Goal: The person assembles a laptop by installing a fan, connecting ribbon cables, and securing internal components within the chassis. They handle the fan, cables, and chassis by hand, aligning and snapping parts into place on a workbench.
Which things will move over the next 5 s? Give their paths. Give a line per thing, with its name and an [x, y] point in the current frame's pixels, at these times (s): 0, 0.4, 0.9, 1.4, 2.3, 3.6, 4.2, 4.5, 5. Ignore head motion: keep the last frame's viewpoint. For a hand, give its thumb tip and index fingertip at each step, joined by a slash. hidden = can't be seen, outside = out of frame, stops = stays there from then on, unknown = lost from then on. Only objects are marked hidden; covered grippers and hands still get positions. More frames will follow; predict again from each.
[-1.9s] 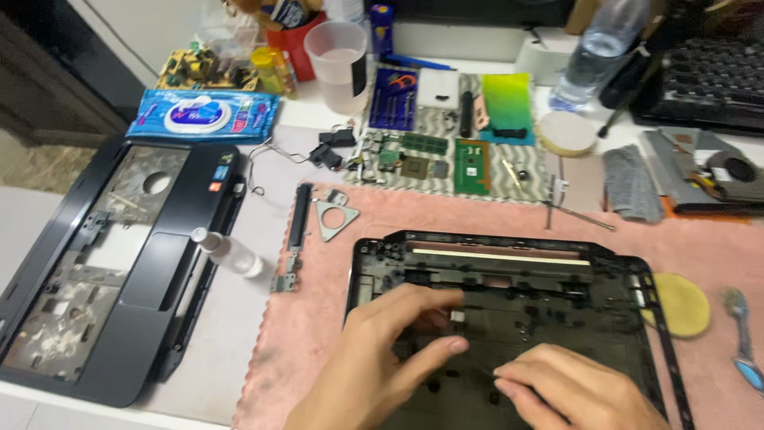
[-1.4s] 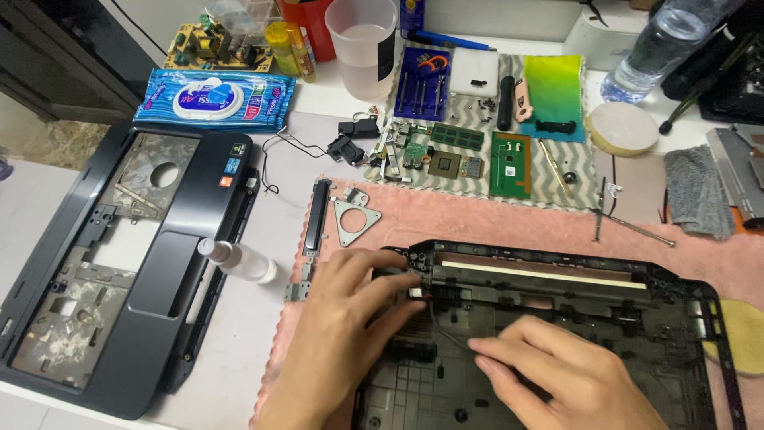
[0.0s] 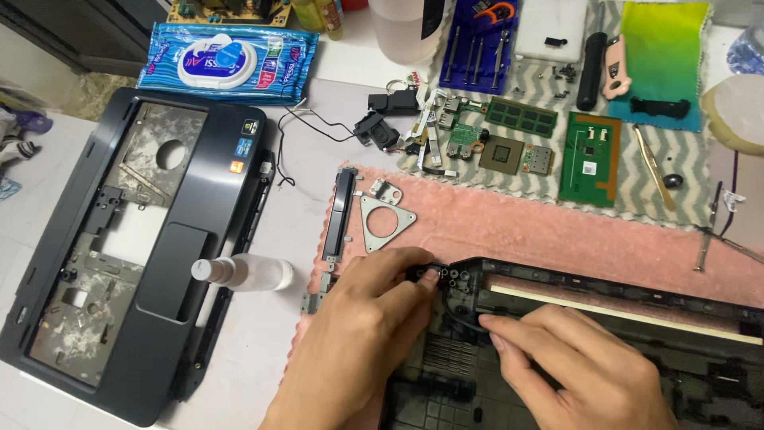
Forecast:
black DC power jack cable: [477, 325] [481, 323] [459, 334] [463, 314] [514, 272] [491, 376] [468, 341] [467, 324] [449, 306]
left hand: [434, 283]/[417, 297] [445, 284]/[429, 290] [436, 286]/[430, 288] [419, 299]/[427, 273] [412, 299]/[422, 271] [409, 302]/[420, 252] [420, 306]/[430, 260] [424, 290]/[431, 261] [426, 291]/[436, 275]
right hand: [496, 341]/[479, 327] [493, 334]/[495, 330] [463, 343]/[472, 339] [474, 312]/[487, 329] [551, 267]/[559, 269] [505, 400]/[498, 385] [479, 375]/[469, 354] [474, 352]/[475, 328] [463, 344]/[456, 314]

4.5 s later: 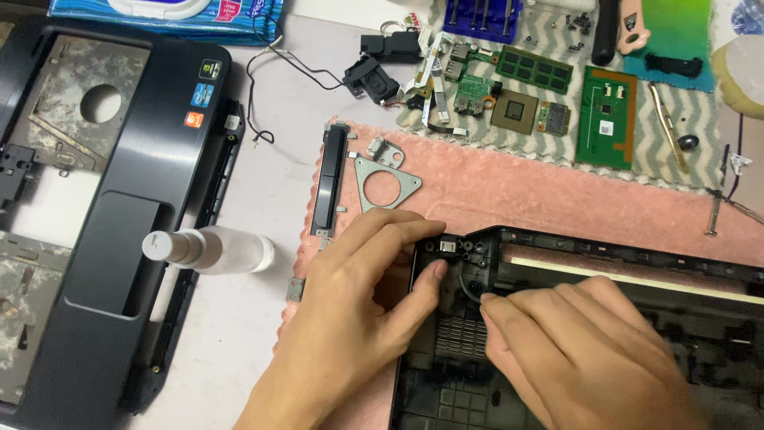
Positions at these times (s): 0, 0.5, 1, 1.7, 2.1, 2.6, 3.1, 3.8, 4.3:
black DC power jack cable: [479, 301] [458, 283] [456, 268] [451, 261] [455, 296] [495, 326] stops
left hand: [439, 265]/[445, 231] [439, 265]/[450, 247] [442, 262]/[443, 251] [439, 262]/[439, 254] [441, 293]/[437, 265] [446, 290]/[433, 269] [442, 287]/[431, 269] [429, 294]/[431, 233] [446, 288]/[433, 230]
right hand: [487, 331]/[488, 305] [476, 324]/[466, 290] [476, 306]/[463, 268] [457, 307]/[452, 262] [466, 315]/[459, 273] [479, 286]/[462, 271] [472, 265]/[464, 219] [466, 257]/[455, 231] [465, 257]/[454, 230]

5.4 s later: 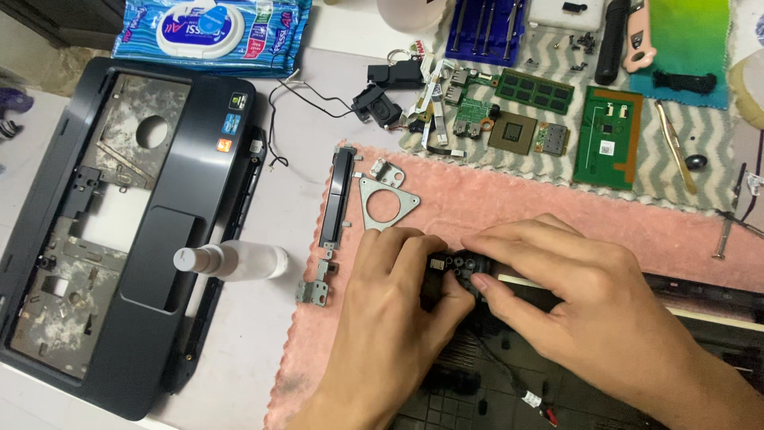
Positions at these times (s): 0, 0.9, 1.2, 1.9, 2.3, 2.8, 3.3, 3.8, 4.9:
small silver hinge bracket: [388, 173] [388, 173] [388, 173] [388, 173] [388, 173] [385, 180] [409, 164] [482, 269] [455, 275]
left hand: [453, 277]/[445, 250] [438, 278]/[424, 296] [432, 282]/[440, 266] [417, 311]/[421, 291] [400, 295]/[404, 285] [379, 305]/[384, 292] [378, 303]/[382, 292] [388, 305]/[392, 295] [380, 309]/[387, 299]
right hand: [477, 278]/[461, 240] [475, 274]/[464, 239] [474, 275]/[462, 241] [508, 264]/[495, 236] [496, 216]/[480, 192] [397, 168]/[393, 168] [417, 154]/[410, 151] [508, 287]/[482, 259] [461, 284]/[459, 283]

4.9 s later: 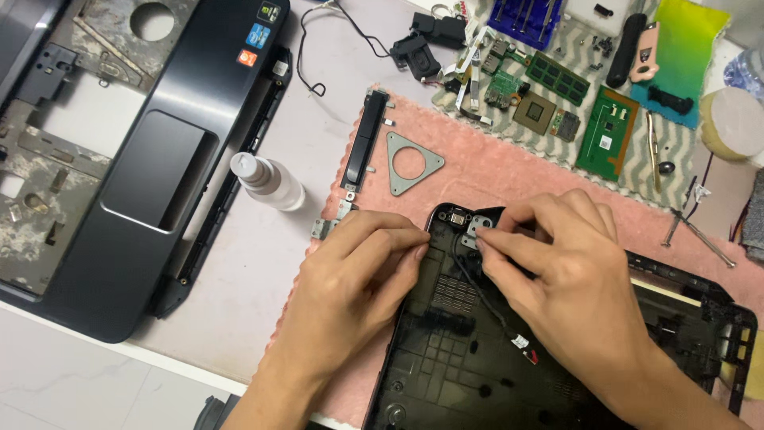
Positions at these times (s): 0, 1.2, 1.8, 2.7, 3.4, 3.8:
left hand: [419, 251]/[424, 243] [442, 300]/[463, 249] [455, 315]/[472, 251] [469, 312]/[476, 246] [483, 300]/[476, 245] [464, 148]/[451, 155]
right hand: [479, 241]/[478, 240] [504, 263]/[484, 256] [491, 233]/[491, 219] [484, 227]/[474, 219] [507, 223]/[502, 208] [567, 249]/[560, 244]

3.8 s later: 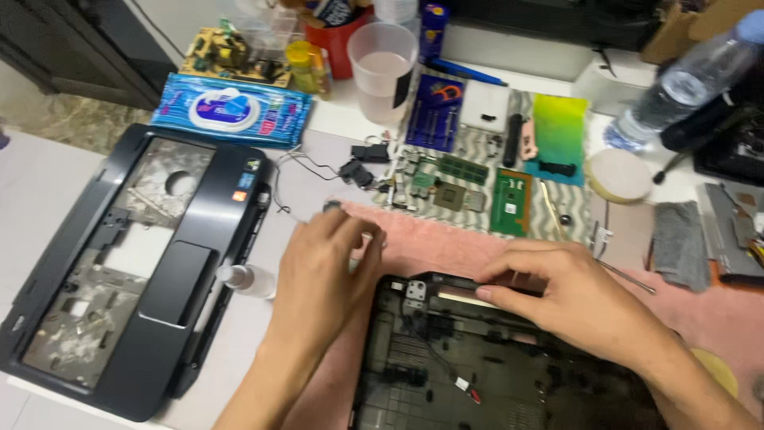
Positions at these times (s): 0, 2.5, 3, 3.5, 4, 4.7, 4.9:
black laptop bottom chassis: [513, 376] [513, 376] [517, 376] [520, 375] [506, 371] [478, 383] [485, 378]
small silver hinge bracket: hidden [305, 302] hidden hidden hidden [706, 410] outside
tiny brass threaded insert: hidden hidden hidden hidden hidden [649, 375] [658, 393]
right hand: [482, 294]/[481, 291] [346, 296]/[329, 300] [350, 286]/[336, 293] [487, 138]/[487, 136] [498, 141]/[499, 148] [664, 378]/[639, 377] [664, 396]/[654, 415]

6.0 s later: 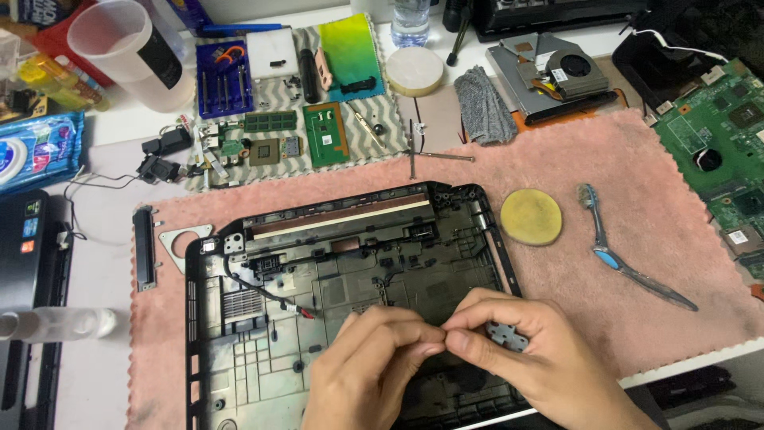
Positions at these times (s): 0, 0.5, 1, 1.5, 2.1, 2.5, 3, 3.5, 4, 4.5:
small silver hinge bracket: [507, 337] hidden hidden hidden hidden [487, 204] [494, 196] [498, 200] [509, 219] [513, 226]
tiny brass threaded insert: [443, 332] [451, 348] [443, 331] hidden hidden hidden hidden hidden hidden [463, 224]
left hand: [433, 342]/[438, 340] [444, 349]/[455, 350] [429, 340]/[441, 336] [442, 365]/[464, 358] [453, 394]/[470, 374] [457, 388]/[471, 366] [455, 394]/[467, 371] [455, 397]/[465, 369] [445, 367]/[462, 335] [453, 226]/[466, 223]
right hand: [449, 340]/[442, 346] [456, 343]/[443, 334] [455, 327]/[446, 316] [451, 205]/[447, 201] [462, 206]/[443, 207] [454, 205]/[443, 205] [444, 207]/[442, 202] [451, 212]/[449, 205] [462, 207]/[459, 207] [471, 213]/[464, 210]

